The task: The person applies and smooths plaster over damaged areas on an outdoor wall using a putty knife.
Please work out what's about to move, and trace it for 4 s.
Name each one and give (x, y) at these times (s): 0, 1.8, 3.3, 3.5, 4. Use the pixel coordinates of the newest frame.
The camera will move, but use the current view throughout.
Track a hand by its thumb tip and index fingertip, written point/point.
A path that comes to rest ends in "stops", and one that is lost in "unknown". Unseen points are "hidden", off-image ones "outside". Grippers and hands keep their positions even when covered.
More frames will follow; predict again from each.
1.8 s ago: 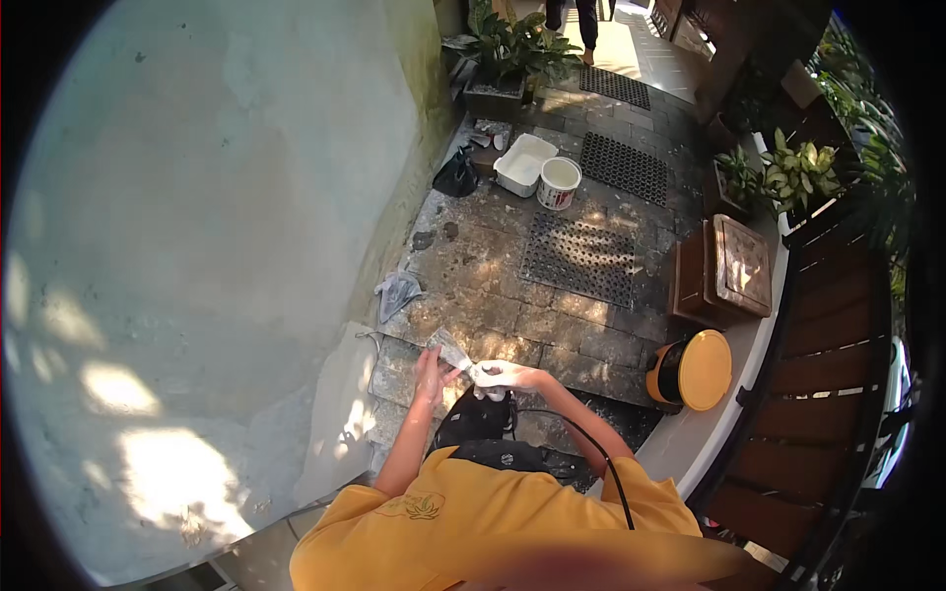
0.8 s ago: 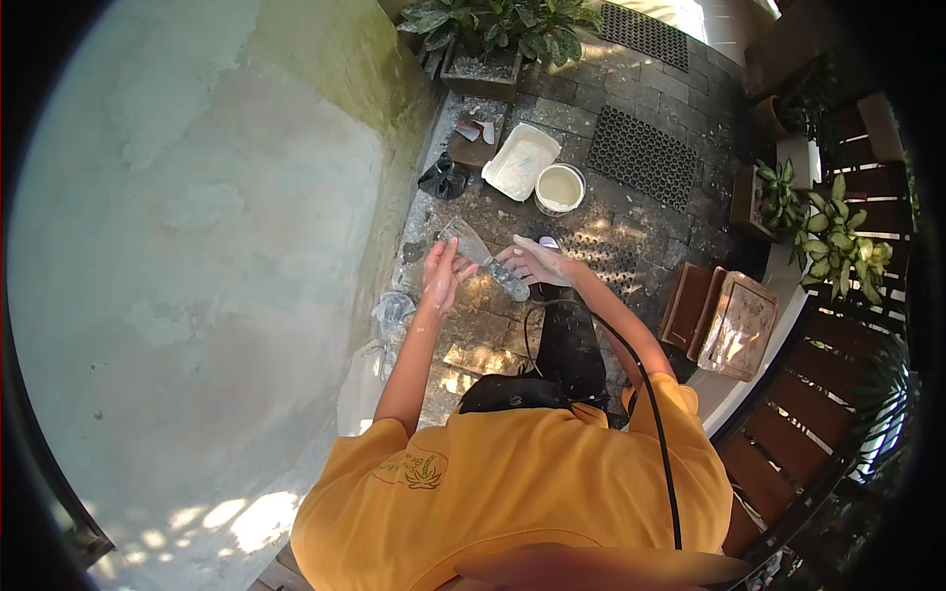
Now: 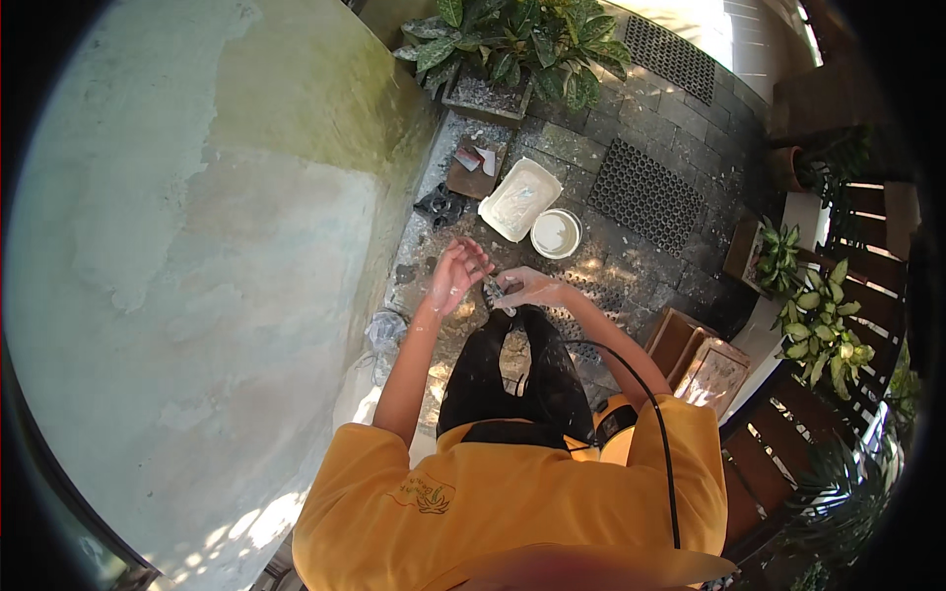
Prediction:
metal putty knife with dark handle: (489, 284) (584, 260) (464, 234) (453, 262) (396, 339)
white rectangular plaster tub: (520, 199) (519, 226) (442, 319) (439, 347) (419, 419)
left hand: (458, 245)/(471, 245) (483, 243)/(477, 237) (424, 380)/(417, 380) (436, 408)/(428, 410) (447, 467)/(449, 472)
right hand: (497, 306)/(502, 297) (568, 277)/(571, 266) (481, 263)/(480, 258) (465, 300)/(461, 288) (417, 366)/(417, 347)

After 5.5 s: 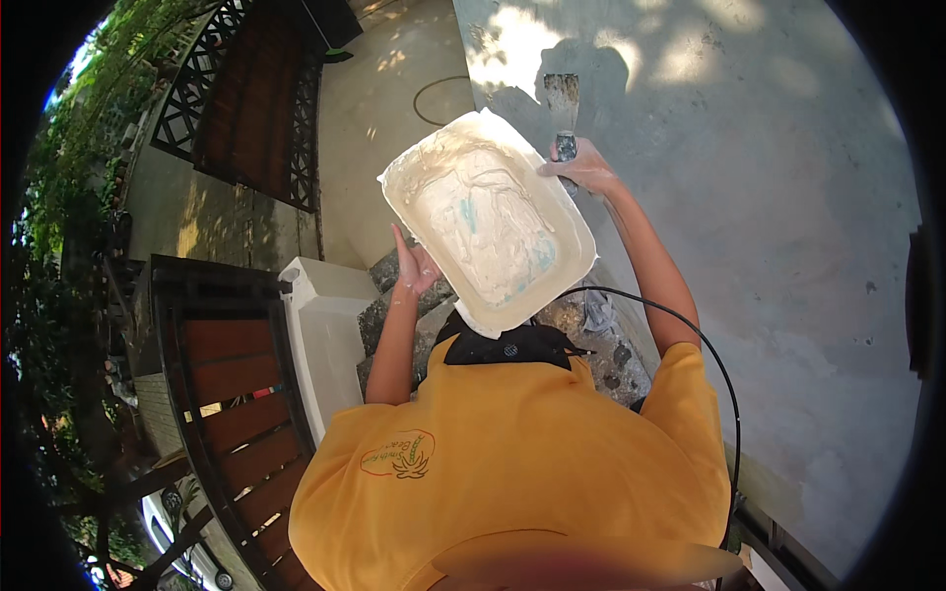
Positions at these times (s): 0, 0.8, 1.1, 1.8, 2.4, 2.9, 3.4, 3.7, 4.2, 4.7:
metal putty knife with dark handle: (565, 121) (441, 62) (430, 73) (446, 76) (443, 70) (465, 72) (461, 96) (454, 110) (462, 133) (468, 137)
white rectangular plaster tub: (488, 222) (418, 156) (427, 150) (441, 138) (428, 132) (422, 106) (415, 107) (417, 122) (424, 134) (439, 144)
left hand: (393, 224)/(442, 221) (355, 175)/(374, 174) (378, 138)/(377, 143) (406, 129)/(408, 130) (387, 123)/(405, 129) (380, 139)/(405, 143) (393, 121)/(388, 129) (403, 145)/(398, 144) (385, 151)/(384, 143) (395, 139)/(402, 131)
right hand: (539, 170)/(557, 162) (442, 100)/(448, 91) (437, 99)/(443, 91) (451, 100)/(457, 95) (438, 95)/(445, 88) (447, 92)/(455, 91) (440, 107)/(448, 109) (437, 120)/(444, 123) (439, 139)/(448, 145) (464, 145)/(477, 147)

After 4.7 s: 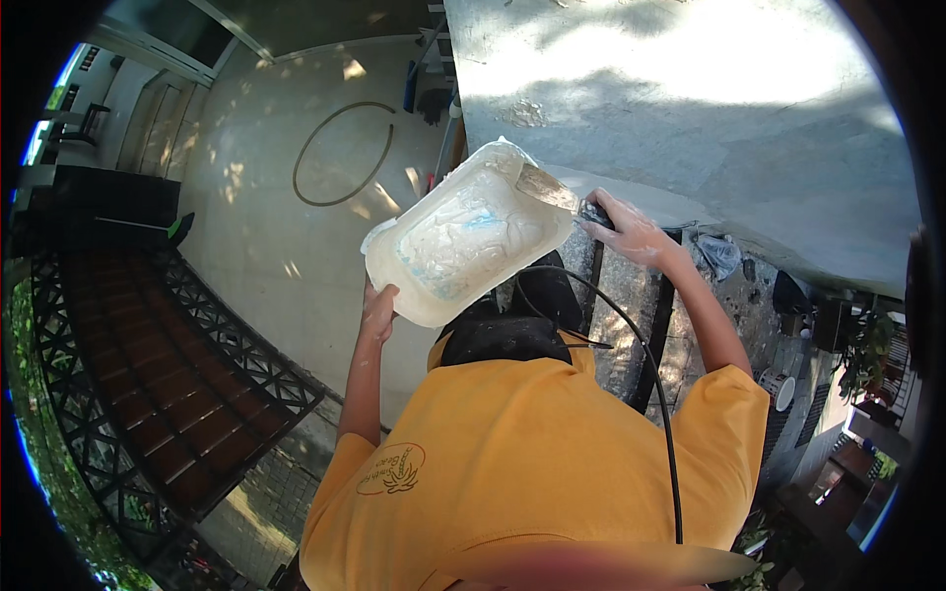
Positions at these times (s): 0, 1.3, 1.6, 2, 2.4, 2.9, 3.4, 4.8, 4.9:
metal putty knife with dark handle: (566, 199) (550, 230) (518, 237) (530, 232) (536, 242) (523, 257) (529, 257) (615, 32) (628, 12)
white rectangular plaster tub: (467, 233) hidden (495, 235) (494, 236) (491, 240) (490, 249) (492, 245) (479, 211) (480, 210)
right hand: (587, 223)/(594, 205) (571, 231)/(565, 225) (540, 232)/(533, 226) (546, 235)/(543, 234) (547, 240)/(542, 233) (536, 253)/(532, 247) (535, 252)/(535, 246) (641, 77)/(650, 45) (651, 56)/(662, 25)

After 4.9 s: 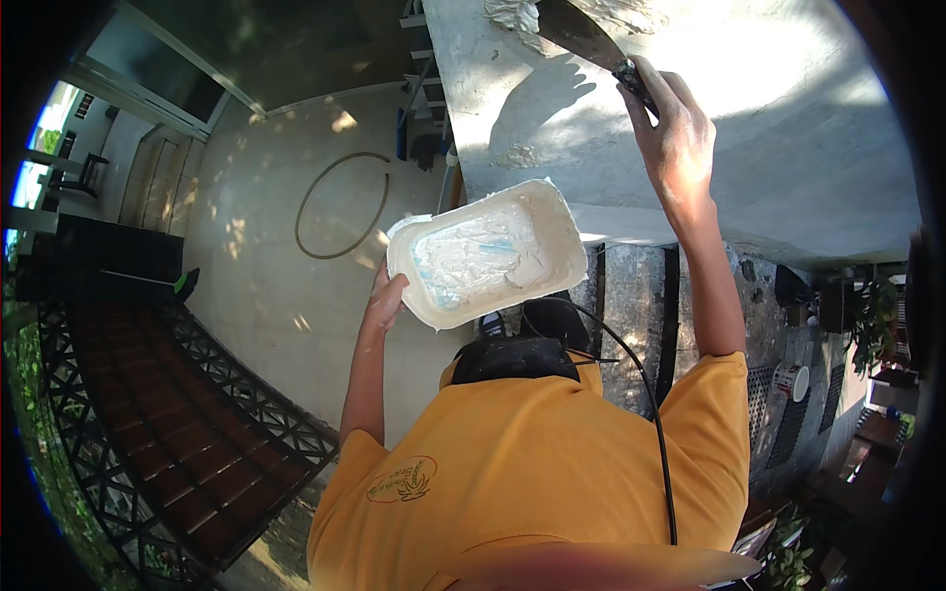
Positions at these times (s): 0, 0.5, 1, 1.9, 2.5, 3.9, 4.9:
metal putty knife with dark handle: (603, 53) (633, 42) (644, 44) (608, 84) (479, 68) (672, 57) (606, 43)
white rectangular plaster tub: (486, 253) (494, 259) (495, 261) (479, 255) (417, 270) (463, 259) (475, 254)
left hand: (406, 278)/(398, 248) (414, 282)/(408, 250) (418, 282)/(412, 251) (409, 297)/(398, 272) (378, 337)/(357, 316) (406, 313)/(392, 287) (412, 303)/(398, 278)
right hand: (627, 91)/(634, 60) (650, 79)/(658, 48) (675, 75)/(675, 41) (585, 112)/(586, 104) (465, 105)/(475, 98) (699, 87)/(697, 57) (637, 78)/(638, 46)

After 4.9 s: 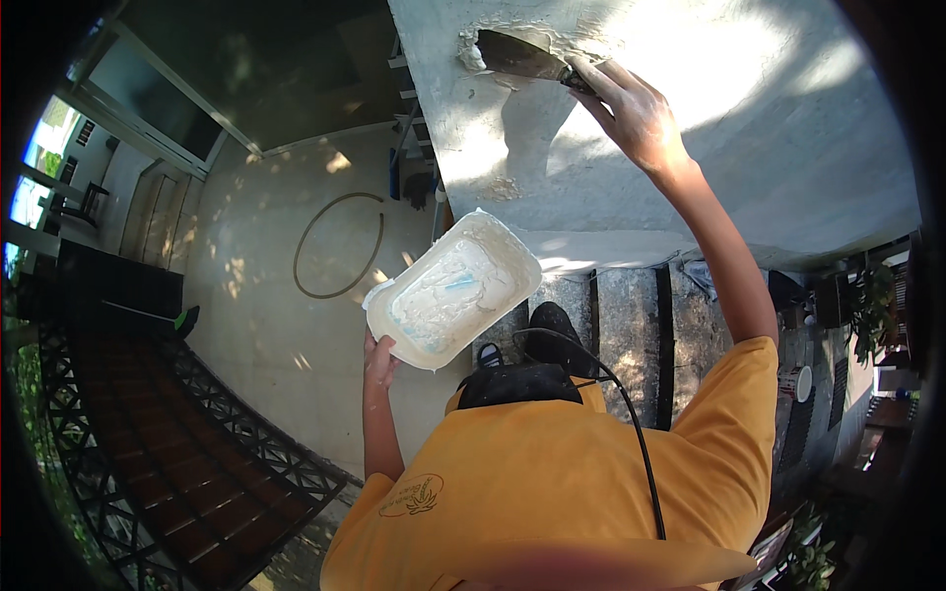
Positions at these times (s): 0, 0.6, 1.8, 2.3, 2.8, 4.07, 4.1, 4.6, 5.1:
metal putty knife with dark handle: (544, 65) (534, 89) (541, 68) (558, 53) (607, 53) (552, 94) (544, 94) (503, 85) (625, 59)
white rectangular plaster tub: (452, 290) (417, 299) (429, 292) (439, 284) (446, 281) (451, 281) (450, 283) (434, 294) (447, 284)
left hand: (392, 339)/(380, 316) (382, 364)/(364, 345) (388, 353)/(368, 335) (391, 342)/(374, 320) (393, 336)/(378, 314) (398, 335)/(383, 313) (397, 338)/(381, 316) (390, 357)/(372, 338) (395, 345)/(377, 321)
right hand: (580, 96)/(577, 63) (506, 102)/(503, 106) (560, 95)/(570, 76) (597, 75)/(596, 53) (632, 83)/(641, 68) (529, 122)/(551, 118) (523, 120)/(546, 117) (507, 116)/(525, 101) (650, 87)/(660, 75)

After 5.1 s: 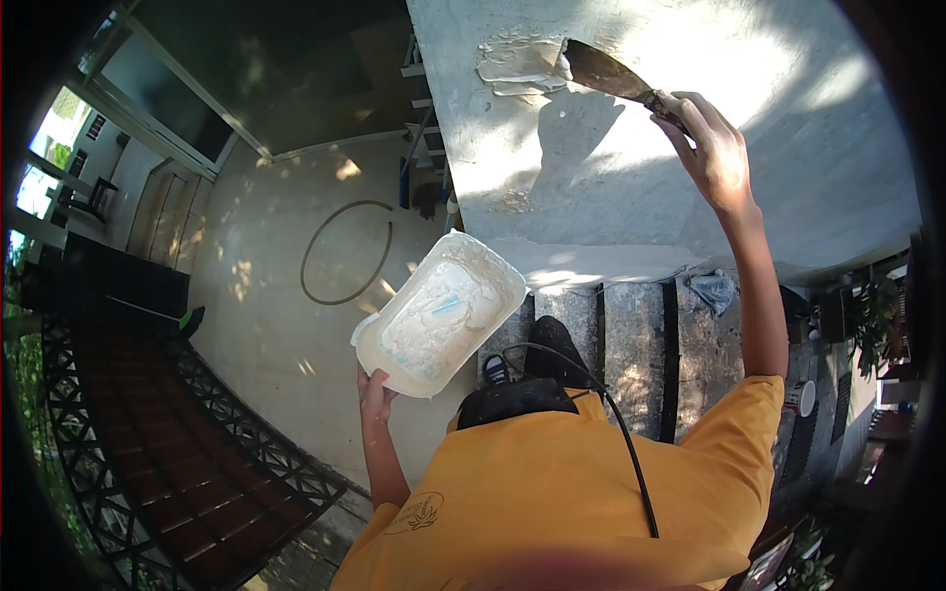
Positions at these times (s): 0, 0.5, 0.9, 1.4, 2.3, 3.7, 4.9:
metal putty knife with dark handle: (628, 86) (653, 96) (532, 106) (616, 112) (620, 86) (460, 311) (565, 206)
white rectangular plaster tub: (440, 313) (444, 313) (436, 318) (430, 316) (444, 311) (458, 305) (472, 310)
left hand: (386, 373)/(371, 347) (389, 372)/(375, 347) (387, 380)/(371, 358) (384, 380)/(367, 359) (391, 372)/(376, 347) (393, 354)/(383, 329) (394, 355)/(386, 326)
right hand: (656, 118)/(667, 106) (650, 132)/(667, 118) (496, 132)/(519, 132) (627, 138)/(639, 125) (649, 112)/(648, 89) (493, 304)/(479, 297) (565, 248)/(578, 232)

